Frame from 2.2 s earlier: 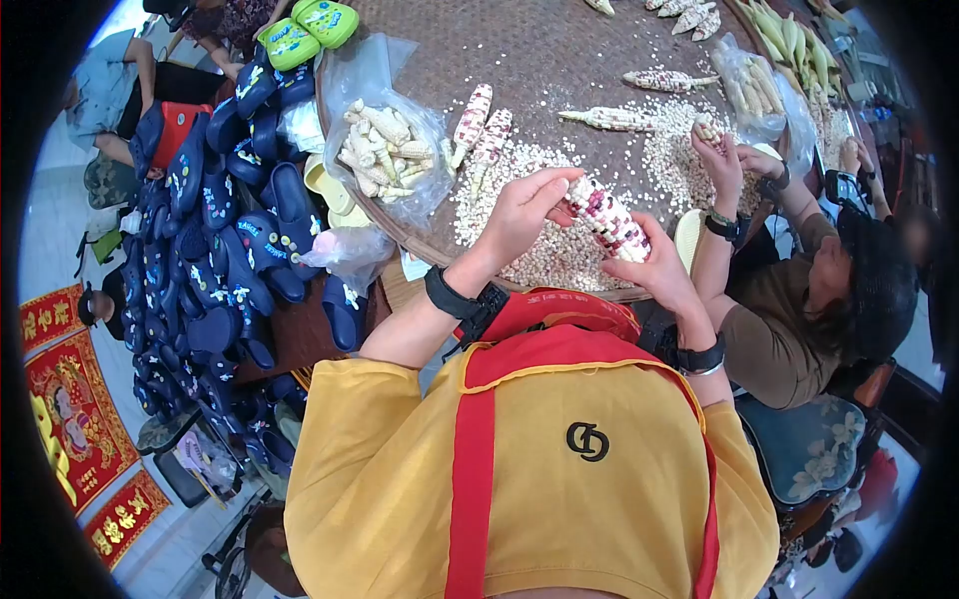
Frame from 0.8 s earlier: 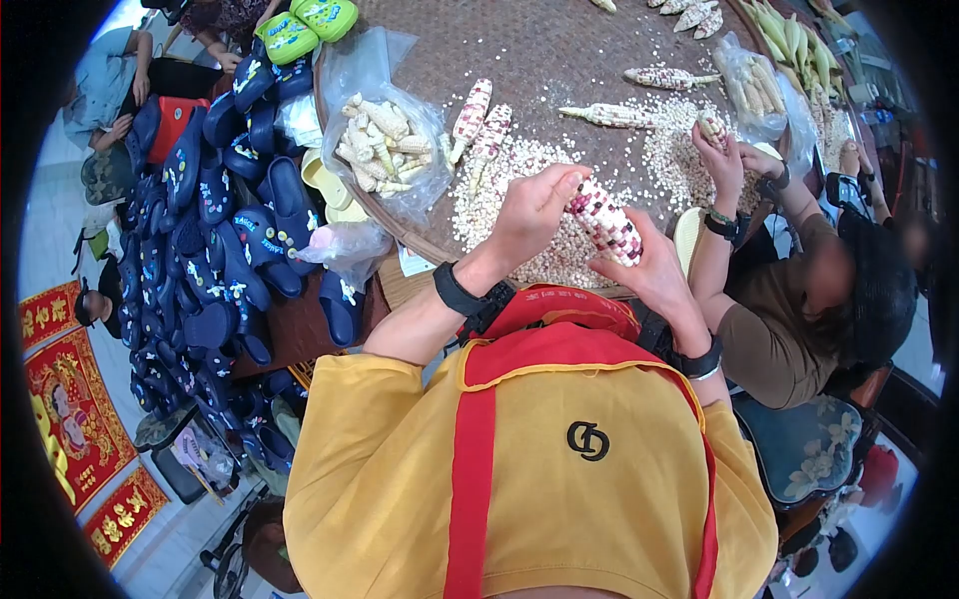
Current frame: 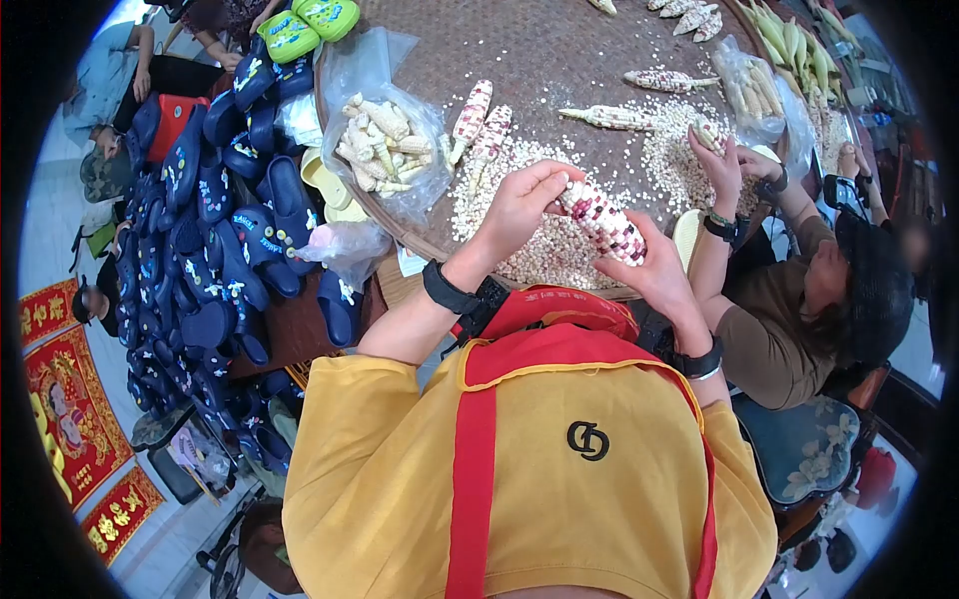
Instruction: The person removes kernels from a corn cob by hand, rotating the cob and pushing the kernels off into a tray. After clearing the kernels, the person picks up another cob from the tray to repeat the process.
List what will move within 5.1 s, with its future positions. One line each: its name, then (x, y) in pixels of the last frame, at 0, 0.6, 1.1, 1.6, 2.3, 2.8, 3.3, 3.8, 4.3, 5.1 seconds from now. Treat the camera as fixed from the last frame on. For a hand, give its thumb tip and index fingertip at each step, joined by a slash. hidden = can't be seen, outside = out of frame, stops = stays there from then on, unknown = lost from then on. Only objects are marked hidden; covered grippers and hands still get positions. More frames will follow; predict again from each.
left hand: (565, 177)/(582, 180) (568, 179)/(580, 179) (577, 189)/(587, 181) (566, 170)/(578, 177) (579, 183)/(587, 173) (557, 169)/(580, 178) (570, 183)/(588, 185) (580, 200)/(588, 192) (573, 192)/(581, 181) (564, 184)/(582, 183)

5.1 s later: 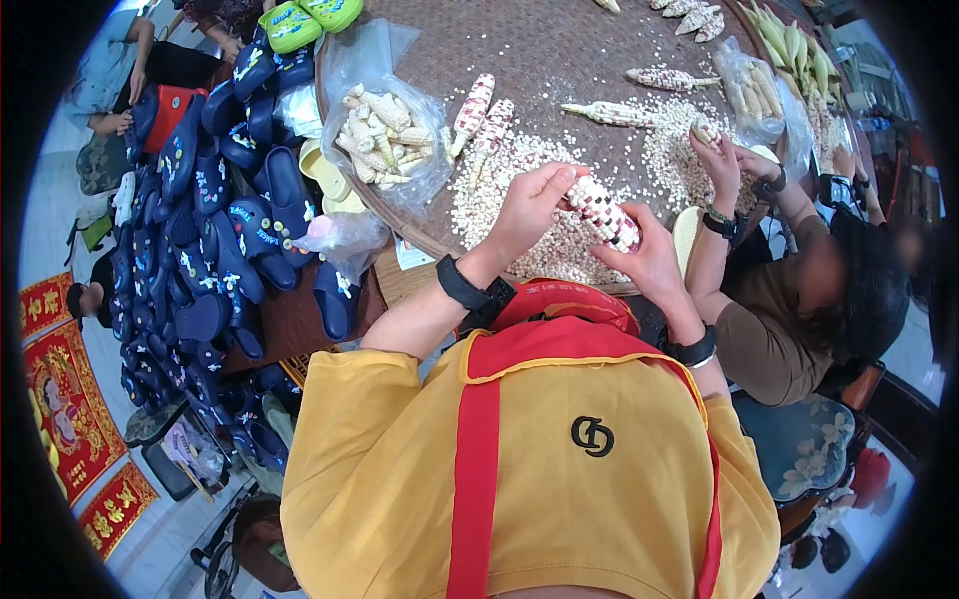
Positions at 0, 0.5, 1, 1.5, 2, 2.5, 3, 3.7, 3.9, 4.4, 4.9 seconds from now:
left hand: (570, 175)/(587, 174) (574, 185)/(584, 174) (579, 186)/(588, 181) (578, 183)/(587, 185) (569, 176)/(588, 184) (574, 187)/(587, 187) (579, 189)/(593, 187) (571, 181)/(571, 188) (570, 187)/(569, 192) stops

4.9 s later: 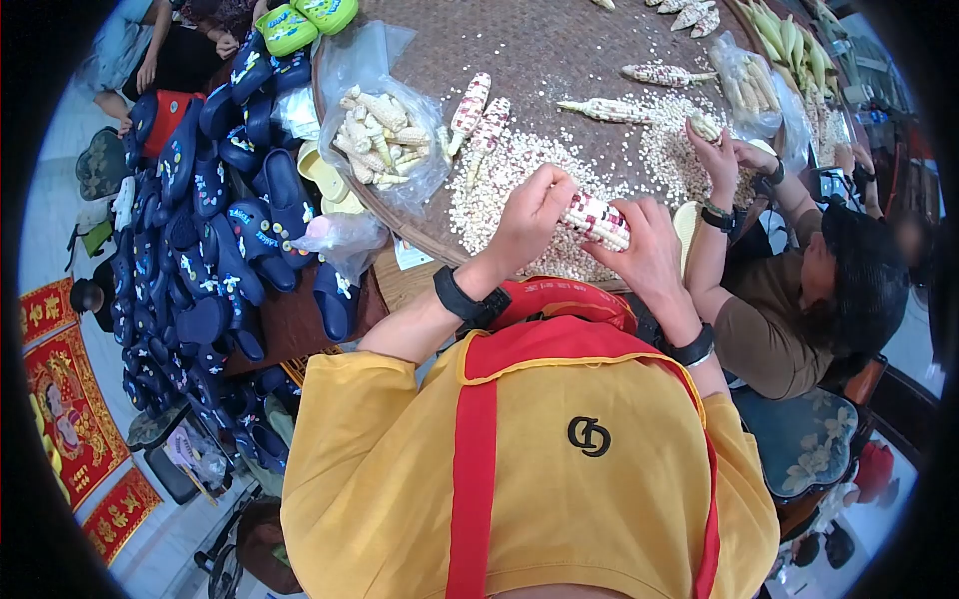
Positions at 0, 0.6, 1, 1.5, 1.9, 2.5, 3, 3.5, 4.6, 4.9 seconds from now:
purple and white corn cob: (595, 220) (592, 219) (590, 218) (597, 223) (598, 223) (599, 223) (597, 222) (594, 226) (583, 223) (570, 212)
left hand: (571, 187)/(571, 190) (555, 189)/(572, 194) (552, 182)/(559, 191) (572, 196)/(573, 194) (565, 193)/(571, 190) (557, 207)/(567, 200) (561, 196)/(568, 193) (562, 196)/(564, 196) (559, 205)/(568, 191) (553, 202)/(558, 193)

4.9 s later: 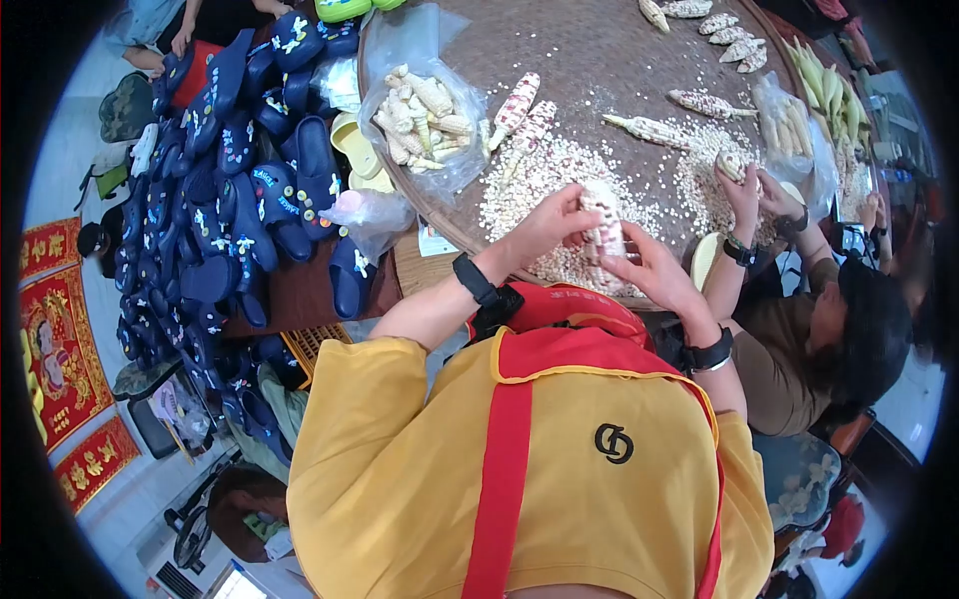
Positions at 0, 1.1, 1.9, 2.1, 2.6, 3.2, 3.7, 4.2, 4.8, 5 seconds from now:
purple and white corn cob: (602, 225) (470, 208) stops
purple and white corn cob: (532, 129) (536, 128) (650, 195) (644, 212) (640, 224) (640, 227) (639, 228) (633, 225) stops
left hand: (599, 214)/(602, 205) (536, 161)/(538, 165) (623, 156)/(634, 151) (630, 180)/(635, 168) (619, 178)/(620, 176) (618, 192)/(619, 191) (619, 188)/(626, 191) (611, 191)/(619, 187) (593, 167)/(606, 184) (597, 170)/(610, 182)
right hand: (608, 258)/(611, 228) (630, 221)/(629, 205) (630, 228)/(642, 194) (625, 244)/(647, 213) (622, 252)/(654, 217) (626, 260)/(640, 224) stops

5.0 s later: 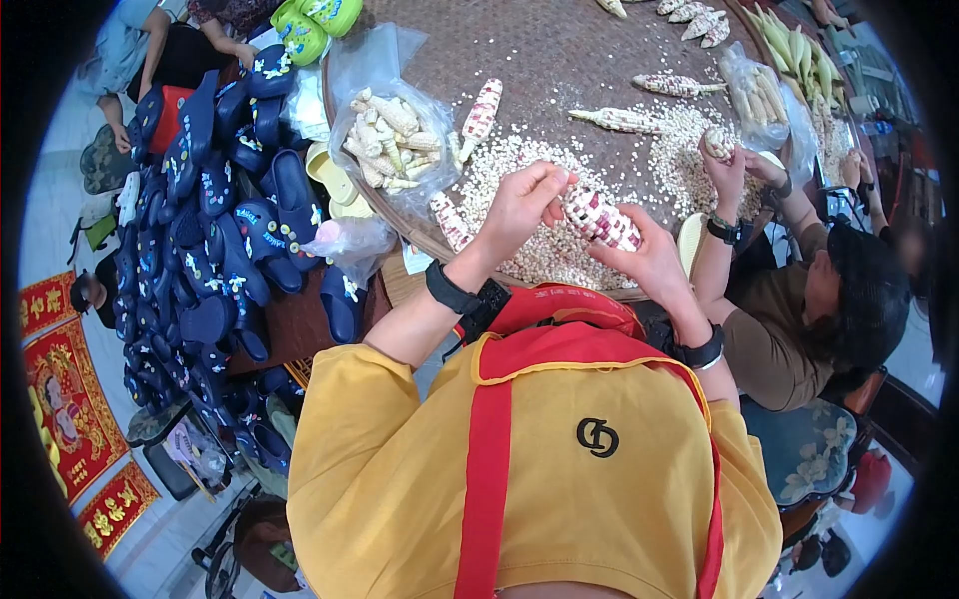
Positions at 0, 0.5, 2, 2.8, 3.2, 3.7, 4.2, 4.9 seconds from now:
left hand: (559, 172)/(575, 182) (576, 190)/(575, 184) (563, 191)/(572, 194) (567, 189)/(586, 200) (574, 196)/(581, 197) (581, 212)/(574, 212) (575, 197)/(575, 202) (580, 223)/(581, 218)
right hand: (596, 254)/(612, 218) (593, 257)/(619, 210) (597, 261)/(611, 209) (596, 256)/(622, 208) (596, 258)/(624, 215) stops

